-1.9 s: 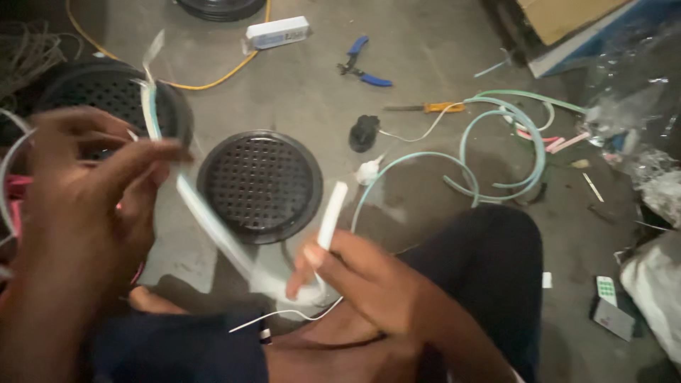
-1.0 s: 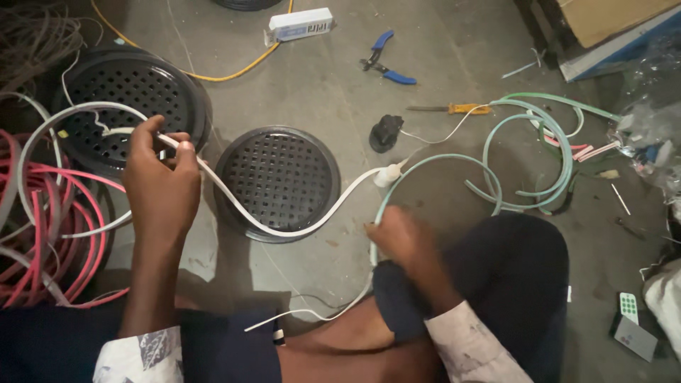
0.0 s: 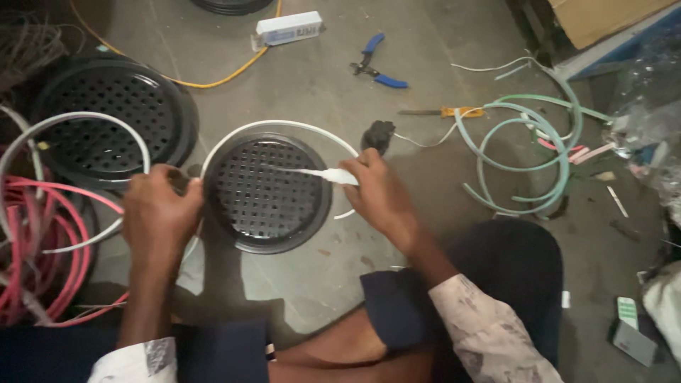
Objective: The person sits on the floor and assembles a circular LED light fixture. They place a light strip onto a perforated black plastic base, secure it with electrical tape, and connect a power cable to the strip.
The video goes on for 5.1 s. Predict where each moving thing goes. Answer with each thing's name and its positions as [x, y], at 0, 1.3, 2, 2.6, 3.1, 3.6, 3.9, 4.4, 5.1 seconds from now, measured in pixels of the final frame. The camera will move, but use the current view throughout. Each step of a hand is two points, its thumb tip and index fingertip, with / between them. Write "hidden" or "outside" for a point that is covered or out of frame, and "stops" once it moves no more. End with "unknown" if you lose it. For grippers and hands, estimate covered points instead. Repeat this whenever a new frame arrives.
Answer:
white and light-blue LED strip with lead wire: [285, 123] [283, 122] [259, 97] [250, 110] [316, 80] [279, 271] [264, 254] [270, 251] [270, 248]
small white glue bottle with nozzle: [343, 177] [424, 167] stops
left hand: [199, 178]/[176, 172] [206, 211]/[192, 194] [202, 214]/[181, 196] [189, 189]/[174, 185] [154, 152]/[154, 128] [181, 177]/[196, 142] [179, 170]/[189, 138] [208, 178]/[199, 161] [207, 181]/[206, 163]
right hand: [345, 189]/[342, 166] [391, 195]/[402, 219] [350, 174]/[357, 171] [339, 188]/[331, 177] [336, 171]/[343, 155] [334, 159]/[326, 127] [328, 180]/[302, 137] [323, 173]/[332, 166] [319, 169]/[317, 152]

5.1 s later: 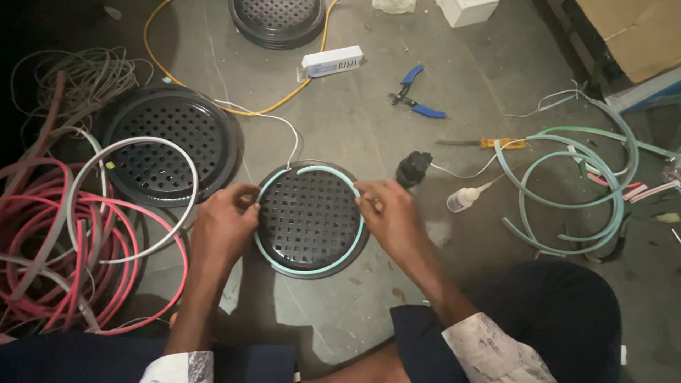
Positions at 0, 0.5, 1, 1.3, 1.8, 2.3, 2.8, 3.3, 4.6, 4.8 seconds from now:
white and light-blue LED strip with lead wire: [311, 273] [310, 274] [311, 318] [317, 318] [312, 320] [322, 320] [322, 320] [308, 318] [303, 341] [303, 340]
round black perforated plastic base: [311, 219] [311, 220] [319, 261] [325, 261] [325, 263] [325, 263] [325, 263] [326, 262] [319, 272] [319, 270]
left hand: [255, 206]/[255, 190] [267, 226]/[254, 201] [278, 240]/[285, 208] [280, 227]/[274, 211] [280, 218]/[272, 207] [193, 168]/[240, 184] [280, 206]/[260, 214] [296, 227]/[276, 220] [305, 213]/[304, 207] [298, 214]/[299, 209]
right hand: [358, 199]/[357, 182] [360, 200]/[366, 195] [366, 248]/[393, 274] [369, 220]/[393, 238] [412, 187]/[379, 239] [432, 195]/[393, 224] [372, 207]/[379, 208] [362, 229]/[386, 228] [324, 211]/[320, 201] [327, 208]/[319, 195]

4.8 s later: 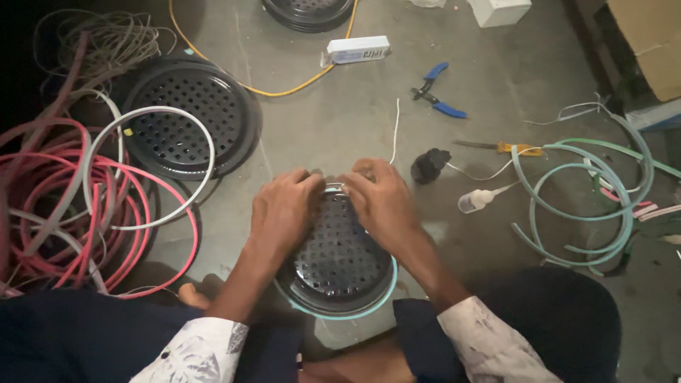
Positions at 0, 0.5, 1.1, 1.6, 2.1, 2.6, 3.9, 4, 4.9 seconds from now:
left hand: [316, 194]/[317, 190] [313, 194]/[317, 189] [310, 198]/[317, 189] [316, 192]/[319, 189] [319, 203]/[323, 193] [324, 201]/[327, 192] [321, 207]/[332, 197] [323, 207]/[333, 198] [322, 193]/[322, 185]
right hand: [347, 191]/[341, 177] [401, 234]/[408, 231] [382, 230]/[387, 214] [371, 229]/[374, 217] [352, 205]/[344, 188] [353, 202]/[350, 192] [358, 199]/[357, 197] [359, 200]/[356, 197] [362, 192]/[361, 184]

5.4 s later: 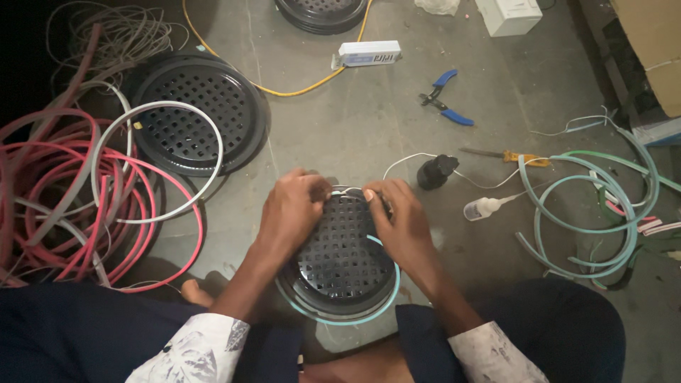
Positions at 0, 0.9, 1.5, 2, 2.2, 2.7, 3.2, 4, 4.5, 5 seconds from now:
left hand: [319, 198]/[327, 191] [322, 196]/[327, 188] [324, 195]/[328, 190] [329, 195]/[332, 185] [335, 200]/[333, 186] [340, 204]/[332, 188] [339, 205]/[332, 188] [336, 204]/[329, 187] stops
right hand: [370, 194]/[367, 190] [366, 198]/[364, 192] [364, 201]/[363, 194] [366, 201]/[365, 194] [370, 202]/[371, 193] [367, 207]/[377, 189] [367, 208]/[376, 189] [363, 206]/[372, 187] stops

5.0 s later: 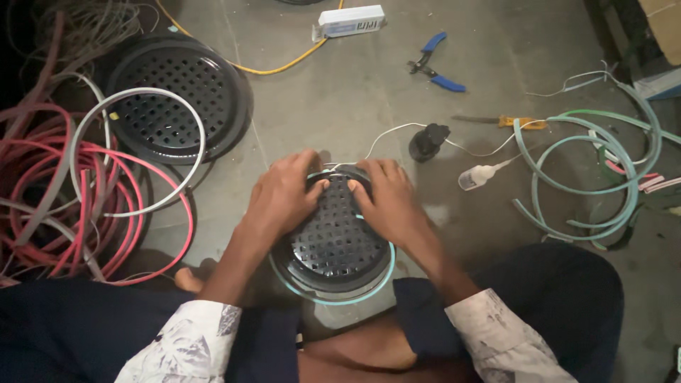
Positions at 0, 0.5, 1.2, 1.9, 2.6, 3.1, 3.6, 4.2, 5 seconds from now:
left hand: [325, 184]/[314, 167] [325, 184]/[314, 166] [324, 184]/[312, 162] [325, 182]/[316, 162] [324, 181]/[309, 164] [318, 177]/[307, 165] stops

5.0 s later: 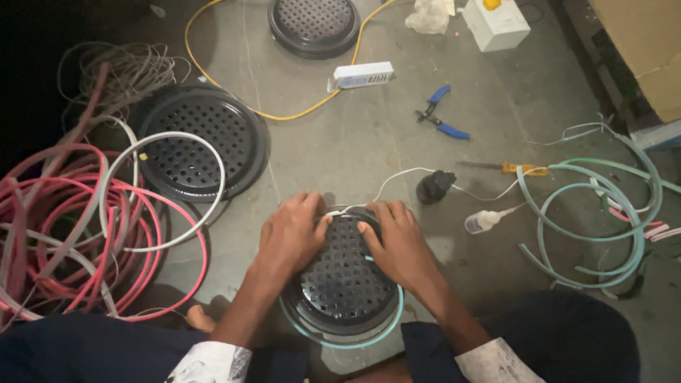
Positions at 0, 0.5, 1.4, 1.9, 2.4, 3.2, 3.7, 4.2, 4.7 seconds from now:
left hand: [327, 218]/[318, 209] [328, 217]/[320, 209] [331, 220]/[321, 207] [339, 220]/[327, 213] [339, 219]/[330, 212] [351, 221]/[320, 175] [347, 216]/[326, 193] stops
right hand: [363, 226]/[368, 207] [363, 227]/[366, 207] [366, 228]/[371, 209] [372, 227]/[379, 208] [371, 227]/[379, 209] [369, 222]/[384, 209] stops

